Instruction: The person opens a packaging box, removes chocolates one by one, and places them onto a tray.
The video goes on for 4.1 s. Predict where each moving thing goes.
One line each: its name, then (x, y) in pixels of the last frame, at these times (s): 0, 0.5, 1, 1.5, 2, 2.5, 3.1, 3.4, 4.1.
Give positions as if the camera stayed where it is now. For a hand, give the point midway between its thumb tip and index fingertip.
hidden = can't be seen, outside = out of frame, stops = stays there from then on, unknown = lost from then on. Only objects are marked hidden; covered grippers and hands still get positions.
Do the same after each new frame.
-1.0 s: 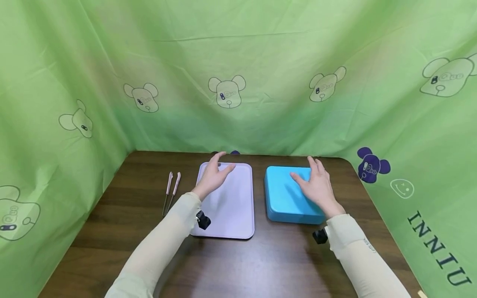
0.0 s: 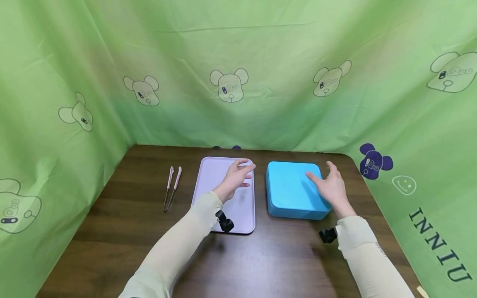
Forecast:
left hand: (264, 163) (276, 176) (284, 185) (284, 188) (285, 191) (285, 192) (284, 191) (284, 193) (281, 198)
right hand: (332, 166) (333, 171) (335, 177) (334, 179) stops

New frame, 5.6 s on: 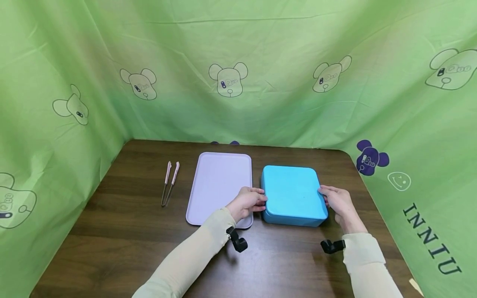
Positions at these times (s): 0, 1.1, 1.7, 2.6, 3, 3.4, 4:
left hand: (280, 196) (280, 195) (280, 195) (281, 194) (283, 189) (282, 188) (282, 183)
right hand: (332, 187) (333, 186) (333, 188) (331, 187) (332, 187) (336, 182) (337, 176)

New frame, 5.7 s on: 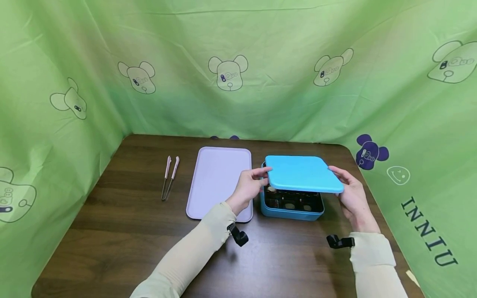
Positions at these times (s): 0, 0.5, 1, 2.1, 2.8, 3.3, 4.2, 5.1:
blue square tin lid: (302, 174) (302, 173) (301, 172) (304, 166) (303, 166) (304, 164) (302, 167) (300, 171)
left hand: (283, 174) (283, 173) (282, 172) (281, 168) (280, 168) stops

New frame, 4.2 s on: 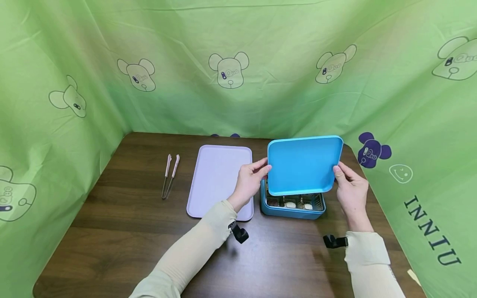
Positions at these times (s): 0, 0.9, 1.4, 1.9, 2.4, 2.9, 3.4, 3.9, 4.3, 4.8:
blue square tin lid: (303, 166) (301, 170) (301, 171) (300, 172) (309, 172) (330, 178) (340, 181) (342, 183) (344, 187) (347, 190)
left hand: (282, 162) (283, 163) (284, 165) (283, 163) (291, 163) (314, 172) (328, 180) (333, 181) (336, 179) (345, 183)
right hand: (349, 163) (347, 165) (347, 167) (345, 170) (352, 169) (370, 175) (384, 178) (386, 179) (388, 185) (390, 190)

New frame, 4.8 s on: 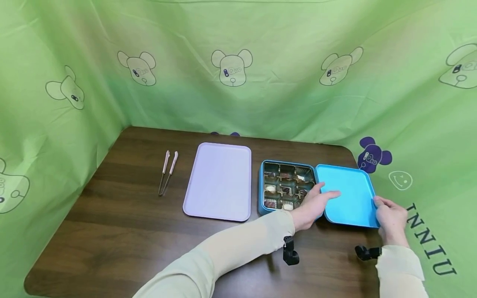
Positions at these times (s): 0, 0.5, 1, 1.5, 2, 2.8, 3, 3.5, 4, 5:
left hand: (345, 188) (356, 194) (354, 192) (358, 196) (358, 198) unknown
right hand: (389, 196) (397, 198) (396, 199) (397, 204) (392, 204) (390, 193) (388, 183) (368, 166) (349, 171) (337, 177)

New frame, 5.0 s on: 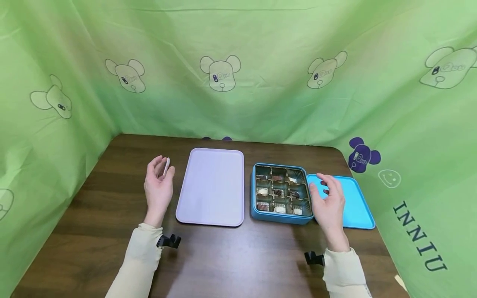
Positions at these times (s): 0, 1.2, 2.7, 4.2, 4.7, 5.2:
pink-tipped metal tongs: (162, 172) (162, 172) (165, 175) (180, 160) (194, 154) (210, 152)
left hand: (180, 162) (162, 180) (171, 179) (181, 170) (196, 162) (213, 158)

